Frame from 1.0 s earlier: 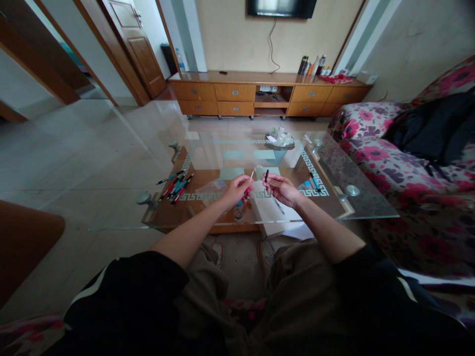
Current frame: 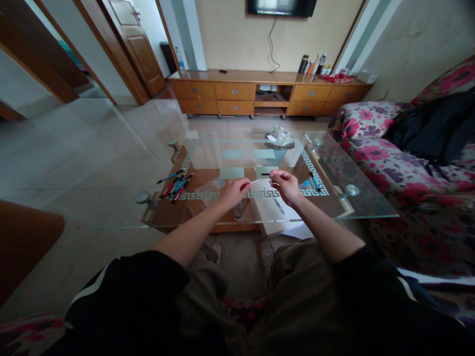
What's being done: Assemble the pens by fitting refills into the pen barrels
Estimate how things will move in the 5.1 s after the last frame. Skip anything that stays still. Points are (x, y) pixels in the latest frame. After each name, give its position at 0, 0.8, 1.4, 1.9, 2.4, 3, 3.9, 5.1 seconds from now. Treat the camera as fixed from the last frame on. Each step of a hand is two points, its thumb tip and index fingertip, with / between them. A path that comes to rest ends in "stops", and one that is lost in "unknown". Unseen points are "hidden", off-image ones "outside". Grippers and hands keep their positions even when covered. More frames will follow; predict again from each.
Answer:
black pen grip section: (266, 174) (265, 178) (260, 182) (257, 184) stops
right hand: (271, 175)/(273, 173) (270, 175)/(271, 176) (265, 182)/(265, 179) (262, 186)/(262, 183) (262, 186)/(261, 185) (261, 186)/(262, 189) stops

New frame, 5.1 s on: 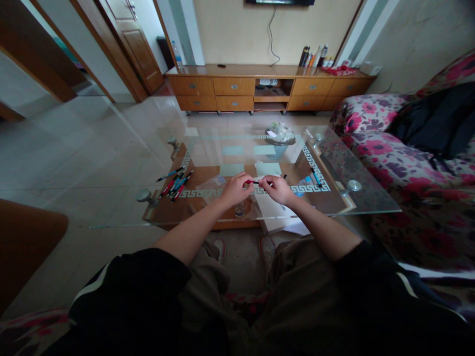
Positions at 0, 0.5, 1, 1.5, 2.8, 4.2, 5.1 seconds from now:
small black pen tip: (284, 176) (284, 176) (284, 176) (283, 176) (267, 175) (263, 184) (261, 184)
right hand: (260, 182)/(261, 188) (260, 183)/(261, 184) (287, 167)/(286, 164) (285, 180)/(283, 175) (270, 176)/(271, 172) (263, 186)/(262, 182) (261, 187)/(260, 183)

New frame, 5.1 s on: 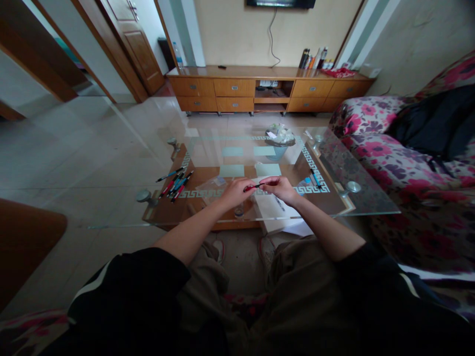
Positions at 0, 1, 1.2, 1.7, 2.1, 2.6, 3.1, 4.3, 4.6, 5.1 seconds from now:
black pen grip section: (257, 186) (253, 175) (254, 175) (255, 177) stops
small black pen tip: (261, 185) (279, 173) hidden hidden hidden hidden hidden hidden hidden hidden
left hand: (256, 189)/(256, 189) (250, 183)/(252, 180) (250, 183)/(253, 177) (251, 184)/(254, 180) (251, 185)/(254, 181) (251, 187)/(255, 183) (252, 188)/(256, 185) (252, 186)/(257, 183) stops
right hand: (261, 188)/(260, 184) (281, 177)/(278, 174) (277, 181)/(275, 176) (266, 189)/(264, 186) (266, 186)/(266, 185) (267, 175)/(269, 174) (265, 178)/(266, 177) (264, 181)/(265, 178) (264, 180)/(265, 179) (269, 173)/(269, 175)

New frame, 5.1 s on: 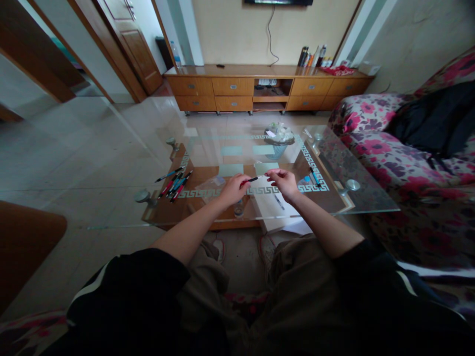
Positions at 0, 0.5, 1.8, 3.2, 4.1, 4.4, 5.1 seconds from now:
red pen barrel with white refill: (244, 183) (245, 184) (247, 188) (250, 190) (253, 199) (252, 200) (250, 195)
black pen grip section: (254, 179) (256, 180) (258, 186) (258, 181) (260, 178) (265, 173) (259, 181)
left hand: (250, 183)/(252, 182) (253, 184)/(253, 185) (256, 190)/(254, 191) (259, 186)/(258, 192) (263, 191)/(261, 191) (261, 192)/(259, 193) (260, 184)/(259, 186)
right hand: (268, 172)/(268, 174) (268, 179)/(266, 176) (258, 189)/(258, 188) (261, 180)/(260, 178) (264, 175)/(262, 173) (269, 169)/(270, 169) (260, 177)/(261, 177)

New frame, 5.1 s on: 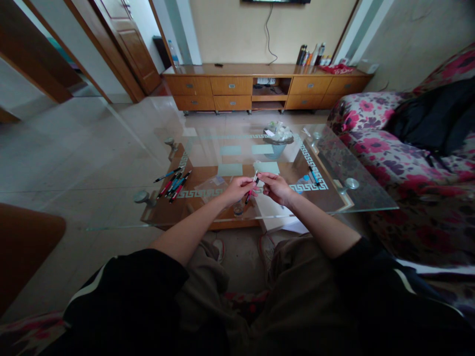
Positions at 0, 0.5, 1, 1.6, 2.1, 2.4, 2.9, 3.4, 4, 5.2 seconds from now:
red pen barrel with white refill: (249, 195) (249, 193) (248, 194) (247, 198) (246, 198) (246, 199) (244, 200) (244, 200) (244, 194) (244, 186)
left hand: (258, 183)/(258, 185) (257, 183)/(255, 185) (257, 184)/(256, 186) (259, 190)/(257, 192) (259, 191)/(257, 193) (259, 191)/(257, 194) (258, 192)/(256, 194) (257, 192)/(256, 196) (255, 187)/(254, 189) (253, 187)/(253, 188)
right hand: (259, 176)/(260, 176) (270, 174)/(267, 172) (265, 175)/(269, 171) (264, 174)/(266, 171) (262, 176)/(264, 171) (261, 178)/(262, 172) (258, 181)/(259, 175) (257, 185)/(257, 179) (257, 184)/(258, 176) (264, 173)/(268, 167)

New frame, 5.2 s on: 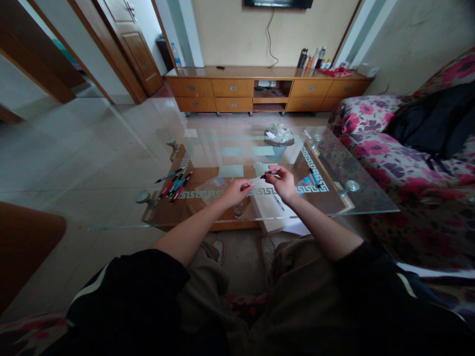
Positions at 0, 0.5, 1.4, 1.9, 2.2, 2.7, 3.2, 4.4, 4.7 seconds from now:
black pen grip section: (263, 177) (256, 182) (255, 184) (256, 183) (255, 185) (255, 185) (256, 186) (254, 182) (254, 182)
right hand: (265, 175)/(269, 169) (260, 182)/(260, 178) (259, 186)/(260, 182) (257, 185)/(258, 183) (259, 184)/(260, 190) (259, 183)/(262, 190) (257, 186)/(260, 188) (289, 171)/(287, 167) (276, 182)/(276, 177)

